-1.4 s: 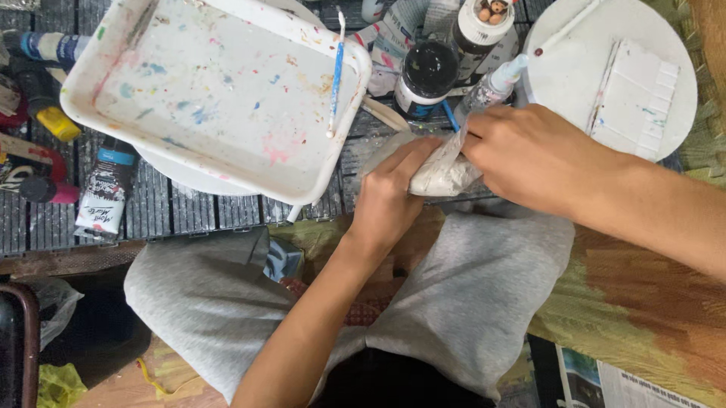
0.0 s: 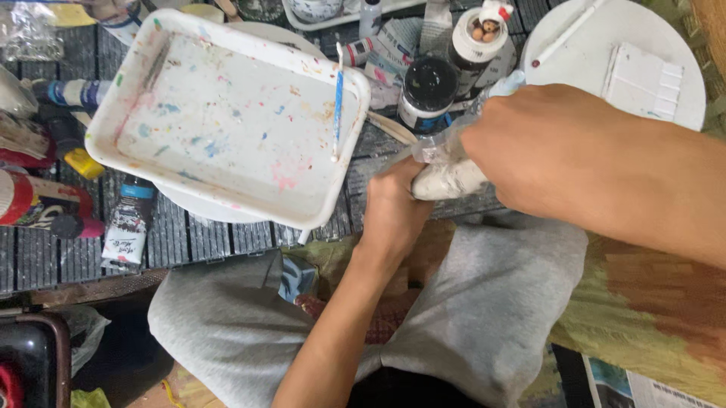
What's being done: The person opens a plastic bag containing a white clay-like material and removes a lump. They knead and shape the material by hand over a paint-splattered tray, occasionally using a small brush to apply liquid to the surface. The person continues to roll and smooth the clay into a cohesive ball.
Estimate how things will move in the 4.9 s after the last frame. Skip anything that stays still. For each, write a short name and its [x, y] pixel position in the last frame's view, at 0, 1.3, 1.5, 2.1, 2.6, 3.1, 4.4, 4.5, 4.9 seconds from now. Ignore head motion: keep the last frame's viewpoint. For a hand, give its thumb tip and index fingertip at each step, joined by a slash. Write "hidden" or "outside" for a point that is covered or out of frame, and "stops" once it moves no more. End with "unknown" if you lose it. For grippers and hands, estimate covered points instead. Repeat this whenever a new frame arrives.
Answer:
plastic bag of white clay: [448, 173] [433, 163] [433, 163] [425, 172] [433, 151] [424, 179] [402, 192] [400, 195] [403, 182]
left hand: [432, 187]/[437, 157] [430, 185]/[421, 157] [425, 185]/[419, 155] [416, 194]/[412, 168] [438, 192]/[422, 160] [429, 205]/[419, 180] [425, 205]/[421, 171] [426, 204]/[421, 172] [428, 192]/[425, 175]
right hand: [526, 173]/[533, 171] [418, 117]/[405, 93] [466, 169]/[439, 132] [461, 177]/[440, 141] [478, 222]/[482, 187] [471, 187]/[448, 146] [438, 208]/[407, 178] [442, 208]/[405, 175] [440, 198]/[414, 167]

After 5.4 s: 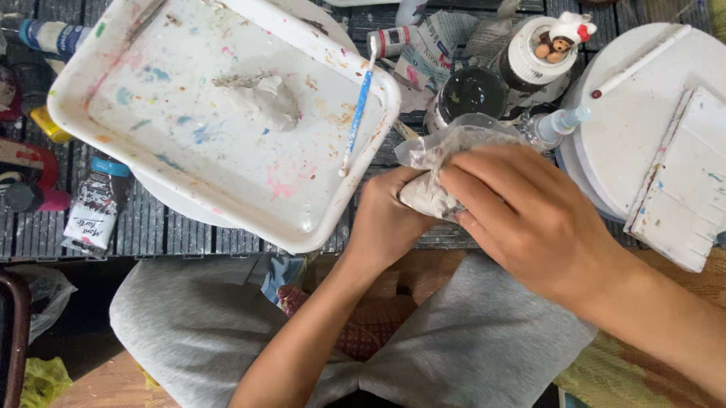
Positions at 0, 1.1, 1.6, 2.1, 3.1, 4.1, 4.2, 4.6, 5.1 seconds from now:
plastic bag of white clay: [437, 176] [441, 224] [428, 210] [424, 210] [462, 204] [433, 224] [434, 232] [472, 240] [446, 226]
left hand: [447, 209]/[444, 177] [449, 252]/[444, 215] [442, 239]/[439, 220] [444, 231]/[441, 219] [458, 214]/[466, 173] [442, 249]/[452, 216] [438, 254]/[447, 227] [436, 254]/[438, 233] [443, 232]/[454, 207]
right hand: [457, 213]/[446, 175] [476, 238]/[447, 212] [456, 224]/[445, 214] [455, 241]/[442, 210] [470, 246]/[470, 223] [479, 248]/[457, 228] [480, 251]/[461, 233] [459, 260]/[449, 246] [520, 244]/[531, 247]

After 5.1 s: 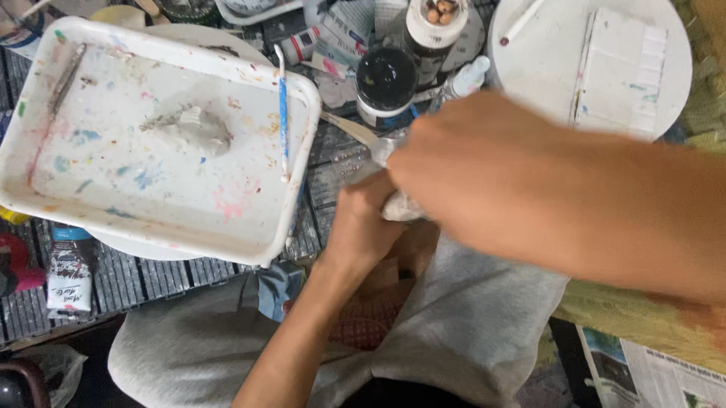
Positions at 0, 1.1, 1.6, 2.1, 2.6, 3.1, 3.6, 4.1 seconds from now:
plastic bag of white clay: [399, 202] [449, 198] [583, 171] [595, 76] [563, 98] [619, 87] [619, 87] hidden
ragged white clay lump: hidden [504, 162] [697, 178] [646, 56] [614, 57] [620, 55] [334, 137] [268, 129]
left hand: [410, 208]/[413, 182] [445, 207]/[441, 193] [556, 162]/[528, 137] [615, 24]/[562, 15] [572, 49]/[532, 43] [584, 22]/[556, 5] [281, 159]/[271, 92] [231, 200]/[177, 86]
right hand: [466, 200]/[477, 200] [512, 179]/[491, 168] [702, 199]/[681, 169] [683, 45]/[656, 31] [641, 43]/[621, 31] [632, 57]/[633, 22] [352, 156]/[333, 108] [273, 133]/[249, 93]

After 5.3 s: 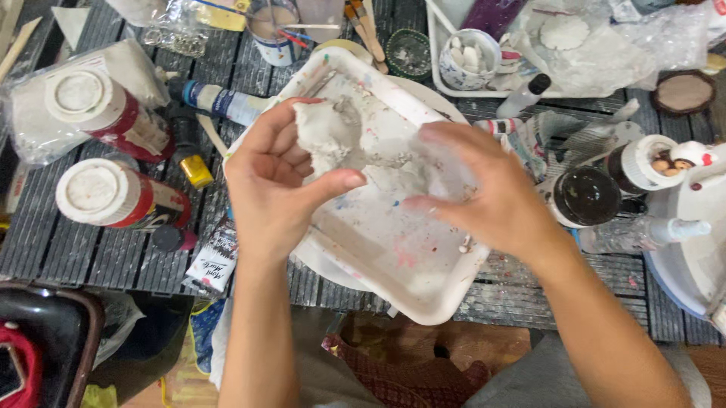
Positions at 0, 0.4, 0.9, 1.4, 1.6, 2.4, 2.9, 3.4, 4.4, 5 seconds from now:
ragged white clay lump: [328, 134] [338, 135] [351, 156] [402, 184] [408, 186] [406, 196] [402, 193] [408, 188] [420, 200] [408, 187]
left hand: [360, 177]/[316, 99] [353, 169]/[323, 95] [364, 167]/[358, 133] [417, 207]/[400, 153] [425, 227]/[395, 153] [403, 218]/[397, 190] [401, 215]/[386, 196] [388, 214]/[394, 171] [394, 226]/[393, 140] [399, 199]/[399, 156]
right hand: [412, 210]/[422, 140] [404, 190]/[414, 133] [413, 205]/[423, 141] [420, 195]/[416, 166] [426, 191]/[423, 158] [436, 201]/[424, 171] [434, 205]/[416, 171] [438, 200]/[434, 177] [429, 171]/[422, 152] [423, 208]/[417, 162]

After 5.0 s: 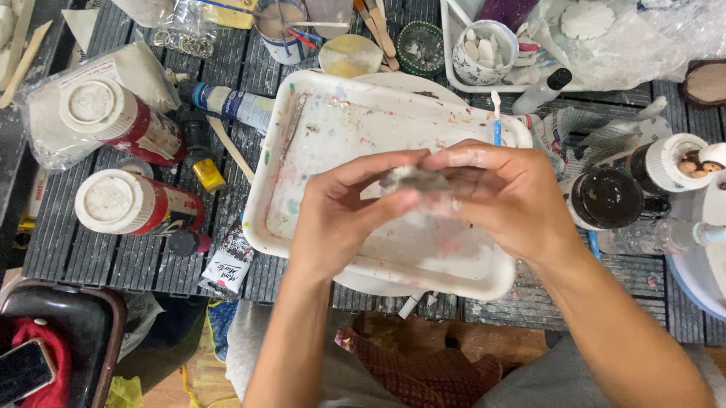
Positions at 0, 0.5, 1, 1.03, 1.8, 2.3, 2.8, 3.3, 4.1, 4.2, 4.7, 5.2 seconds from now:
smooth grey-white clay lump: hidden hidden [431, 187] [431, 187] hidden hidden hidden [423, 181] [451, 196] [458, 199] [468, 183] [485, 158]
ragged white clay lump: [420, 188] [418, 187] [409, 234] [409, 236] [430, 172] [432, 176] [422, 168] [355, 144] [352, 150] [352, 150] [372, 158] [364, 149]
left hand: [411, 201]/[411, 156] [414, 190]/[414, 157] [384, 160]/[392, 203] [385, 161]/[393, 204] [409, 189]/[409, 151] [416, 195]/[420, 173] [404, 185]/[404, 160] [332, 142]/[344, 129] [332, 136]/[344, 121] [332, 139]/[344, 122] [358, 147]/[361, 125] [335, 137]/[361, 122]
right hand: [436, 209]/[429, 161] [411, 230]/[428, 176] [411, 262]/[418, 223] [412, 262]/[418, 224] [445, 199]/[452, 193] [442, 180]/[440, 199] [438, 186]/[439, 192] [418, 212]/[424, 153] [437, 162]/[416, 163] [442, 150]/[431, 179] [455, 118]/[453, 166] [479, 133]/[448, 128]

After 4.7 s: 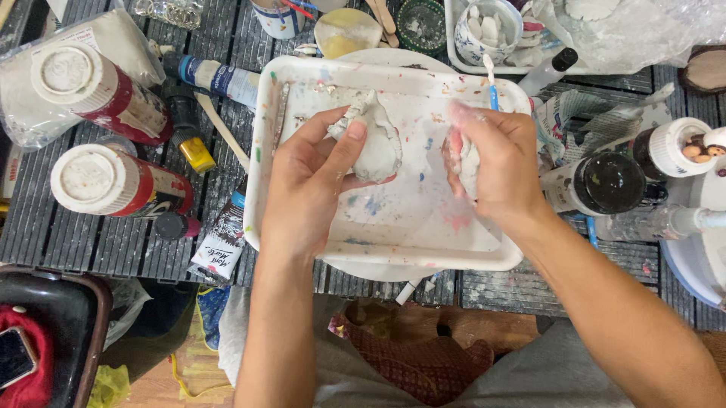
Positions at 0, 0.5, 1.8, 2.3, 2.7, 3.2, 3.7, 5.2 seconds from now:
smooth grey-white clay lump: [468, 167] [487, 140] [424, 162] [441, 169] [441, 169] [441, 169] hidden [438, 181]
ragged white clay lump: [370, 141] [362, 129] [350, 194] [406, 159] [393, 147] [405, 162] [395, 190] [379, 173]
left hand: [356, 128]/[358, 106] [332, 117]/[359, 102] [320, 125]/[363, 204] [415, 190]/[407, 121] [410, 183]/[390, 104] [411, 182]/[410, 131] [441, 196]/[447, 169] [377, 192]/[377, 132]
right hand: [456, 100]/[453, 150] [481, 115]/[449, 110] [411, 168]/[405, 151] [428, 183]/[425, 114] [445, 167]/[433, 110] [468, 181]/[468, 116] [462, 193]/[505, 155] [433, 220]/[435, 152]

